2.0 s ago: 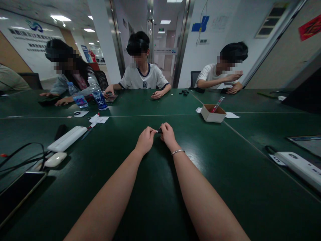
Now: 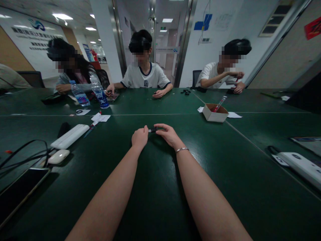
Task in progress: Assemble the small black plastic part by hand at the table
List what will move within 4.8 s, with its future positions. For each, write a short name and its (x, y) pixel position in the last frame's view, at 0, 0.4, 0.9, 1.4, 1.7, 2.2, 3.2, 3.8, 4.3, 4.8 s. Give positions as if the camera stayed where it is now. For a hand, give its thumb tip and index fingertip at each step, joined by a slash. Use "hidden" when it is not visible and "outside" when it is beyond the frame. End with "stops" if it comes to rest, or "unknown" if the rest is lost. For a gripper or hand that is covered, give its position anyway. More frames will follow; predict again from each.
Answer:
left hand: (147, 126)/(149, 137) (147, 126)/(148, 137) (150, 125)/(150, 132) (149, 125)/(150, 128) (149, 124)/(148, 133) (150, 126)/(150, 123) (148, 126)/(151, 125) stops

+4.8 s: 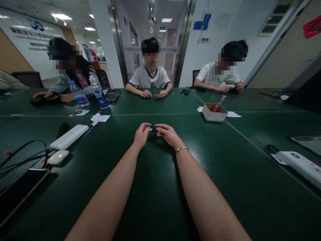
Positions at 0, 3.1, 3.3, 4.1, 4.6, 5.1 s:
left hand: (149, 128)/(151, 126) (155, 120)/(159, 119) (147, 122)/(149, 122) (150, 129)/(151, 125) stops

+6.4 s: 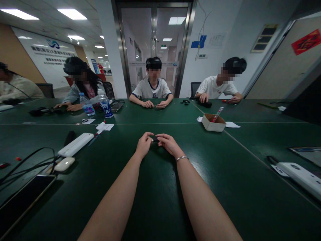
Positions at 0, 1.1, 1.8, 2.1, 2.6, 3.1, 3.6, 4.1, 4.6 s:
left hand: (150, 138)/(153, 136) (151, 138)/(154, 137) (151, 138)/(154, 137) (151, 138)/(154, 137) (153, 137)/(154, 137) (151, 135)/(155, 138) (151, 138)/(154, 135) (152, 136)/(153, 135) (158, 141)/(153, 141)
right hand: (157, 139)/(156, 136) (157, 139)/(156, 136) (157, 139)/(156, 136) (157, 138)/(156, 136) (157, 139)/(156, 136) (156, 140)/(156, 137) (157, 138)/(156, 136) (156, 141)/(156, 136) (154, 145)/(153, 138)

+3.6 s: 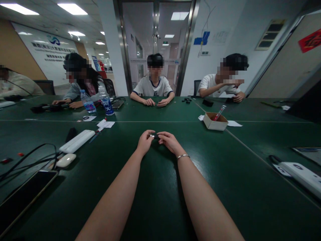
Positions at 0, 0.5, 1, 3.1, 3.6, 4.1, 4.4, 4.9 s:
small black plastic part with metal tip: hidden hidden hidden (141, 148) (151, 140) stops
left hand: (152, 136)/(155, 132) (153, 134)/(154, 133) (159, 139)/(154, 139) (142, 149)/(145, 147) (149, 137)/(151, 135) (151, 137)/(152, 134) (150, 135)/(151, 132) (152, 134)/(151, 133)
right hand: (158, 136)/(157, 134) (157, 138)/(157, 134) (154, 143)/(154, 136) unknown

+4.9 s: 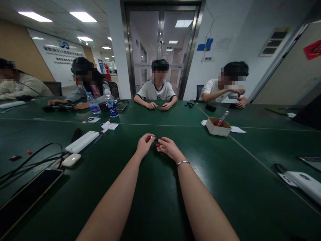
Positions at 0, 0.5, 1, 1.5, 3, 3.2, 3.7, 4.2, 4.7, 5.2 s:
left hand: (155, 137)/(154, 136) (155, 139)/(155, 137) (155, 139)/(155, 137) (155, 139)/(154, 136) (154, 136)/(153, 140) (154, 136)/(152, 141) (153, 135)/(151, 143) (153, 135)/(151, 143) (154, 136)/(151, 143) (156, 139)/(153, 139)

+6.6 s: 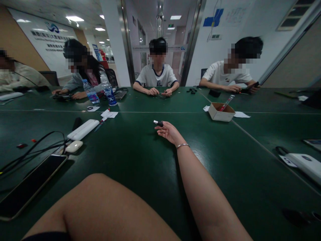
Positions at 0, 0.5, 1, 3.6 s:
small black plastic part with metal tip: (159, 124) (159, 124) (139, 116) (164, 120)
right hand: (162, 122)/(161, 122) (162, 123)/(162, 123) (144, 114)/(142, 115) (166, 119)/(162, 120)

